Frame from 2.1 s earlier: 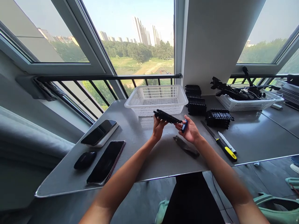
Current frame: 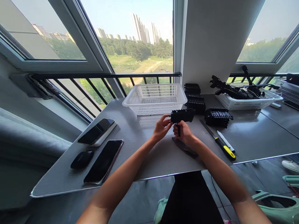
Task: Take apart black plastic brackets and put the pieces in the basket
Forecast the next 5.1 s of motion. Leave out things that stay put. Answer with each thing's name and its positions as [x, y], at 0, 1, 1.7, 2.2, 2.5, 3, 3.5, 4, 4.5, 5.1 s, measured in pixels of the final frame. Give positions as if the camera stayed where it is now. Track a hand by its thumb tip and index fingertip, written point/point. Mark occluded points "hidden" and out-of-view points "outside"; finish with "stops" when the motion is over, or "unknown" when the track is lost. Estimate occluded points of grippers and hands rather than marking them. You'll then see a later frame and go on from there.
black plastic bracket: [182, 116] [181, 115] [176, 114] [174, 111] [170, 109] [170, 109] [172, 120] [172, 121] [171, 119] [169, 119]
small blue-handled tool: [179, 130] [179, 128] [185, 127] [184, 124] [184, 121] [179, 130] stops
flat file with yellow and black handle: [217, 139] [217, 139] [217, 139] [217, 139] [217, 139] [217, 139] [217, 139] [217, 139] [215, 137] [206, 131]
left hand: [174, 123]/[171, 117] [173, 123]/[170, 116] [169, 120]/[167, 114] [167, 118]/[164, 113] [164, 117]/[161, 111] [165, 117]/[161, 113] [166, 118]/[163, 119] [168, 120]/[162, 113] [167, 119]/[161, 113] [165, 119]/[160, 113]
right hand: [177, 124]/[178, 128] [179, 121]/[179, 127] [185, 118]/[185, 124] [186, 115]/[183, 121] [181, 121]/[183, 121] [180, 121]/[180, 120] [185, 115]/[182, 117] [184, 121]/[184, 117] [213, 139]/[213, 138] [205, 132]/[203, 129]

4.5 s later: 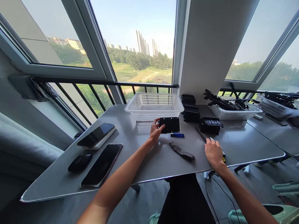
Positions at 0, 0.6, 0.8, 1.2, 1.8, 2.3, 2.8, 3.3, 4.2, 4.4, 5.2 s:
flat file with yellow and black handle: [208, 142] [200, 135] [194, 117] [177, 122] [178, 128] [176, 127] [178, 127] [182, 125] [184, 124] [184, 124] [186, 123]
right hand: [207, 145]/[206, 143] [199, 137]/[198, 134] [193, 118]/[190, 118] [177, 120]/[179, 126] [175, 125]/[181, 129] [174, 126]/[179, 129] [175, 124]/[180, 128] [179, 123]/[184, 128] [181, 122]/[186, 127] [182, 121]/[187, 127] [184, 120]/[188, 126]

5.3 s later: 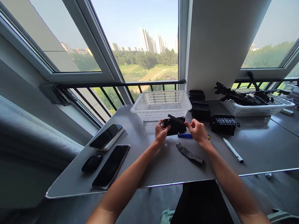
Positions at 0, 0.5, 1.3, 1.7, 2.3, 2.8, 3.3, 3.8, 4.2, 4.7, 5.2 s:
flat file with yellow and black handle: [188, 126] [186, 128] [190, 125] [194, 122] [193, 123] [190, 123] [192, 124] [191, 122] [181, 130] [183, 129] [189, 125]
right hand: [187, 122]/[193, 128] [183, 124]/[190, 129] [187, 123]/[192, 128] [190, 120]/[194, 124] [186, 122]/[188, 123] [183, 125]/[185, 128] [183, 125]/[184, 122] [190, 117]/[187, 124] [178, 127]/[181, 136] [181, 126]/[184, 135] [186, 124]/[188, 132]

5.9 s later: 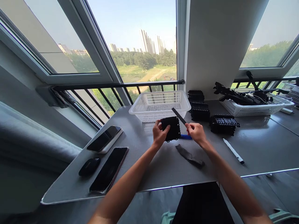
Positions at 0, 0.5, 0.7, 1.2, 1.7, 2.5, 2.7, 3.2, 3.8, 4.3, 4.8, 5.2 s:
flat file with yellow and black handle: [188, 126] [184, 128] [183, 129] [181, 130] [190, 126] [187, 128] [187, 128] [192, 121] [185, 130] stops
left hand: [171, 126]/[165, 123] [171, 126]/[165, 123] [172, 127]/[166, 123] [172, 127]/[166, 121] [174, 129]/[172, 123] [170, 125]/[163, 123] [168, 124]/[160, 126] [174, 127]/[169, 123] [175, 129]/[169, 124] [173, 128]/[167, 124] stops
right hand: [185, 124]/[187, 134] [182, 126]/[186, 137] [180, 128]/[184, 138] [180, 128]/[183, 138] [183, 124]/[183, 125] [179, 130]/[179, 128] [180, 129]/[180, 129] [189, 120]/[188, 127] [181, 127]/[186, 133] [183, 126]/[189, 131] stops

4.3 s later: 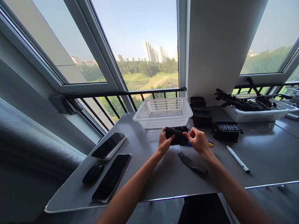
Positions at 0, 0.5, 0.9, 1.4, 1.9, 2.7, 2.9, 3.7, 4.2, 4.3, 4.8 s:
flat file with yellow and black handle: [188, 136] [188, 135] [188, 135] [192, 133] [196, 131] [192, 133] [190, 135] [188, 136] [194, 131] stops
right hand: [185, 132]/[192, 137] [185, 132]/[191, 137] [187, 131]/[193, 136] [188, 130]/[194, 136] [190, 128]/[196, 135] [188, 130]/[194, 136] [186, 131]/[192, 137] [185, 133]/[190, 138] [184, 133]/[190, 128] [184, 133]/[190, 129] [186, 132]/[187, 135]

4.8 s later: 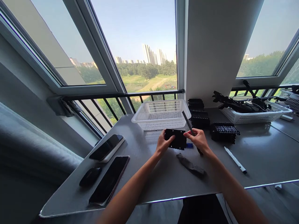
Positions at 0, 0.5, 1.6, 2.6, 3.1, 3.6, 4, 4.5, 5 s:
black plastic bracket: [176, 139] [177, 138] [176, 140] [174, 140] [174, 139] [174, 139] [173, 139] [173, 136] [176, 132]
flat file with yellow and black handle: [192, 133] [193, 132] [192, 133] [184, 138] [187, 138] [186, 138] [186, 137] [189, 141] [195, 138]
left hand: [175, 136]/[171, 131] [170, 132]/[170, 127] [176, 137]/[171, 132] [174, 136]/[169, 132] [174, 136]/[169, 132] [174, 136]/[169, 132] [172, 135]/[167, 131] stops
right hand: [184, 134]/[186, 136] [185, 133]/[186, 134] [188, 128]/[187, 136] [181, 136]/[185, 146] [182, 135]/[186, 145] [182, 135]/[186, 145] [184, 132]/[186, 141] [180, 136]/[180, 137] [184, 134]/[187, 129]

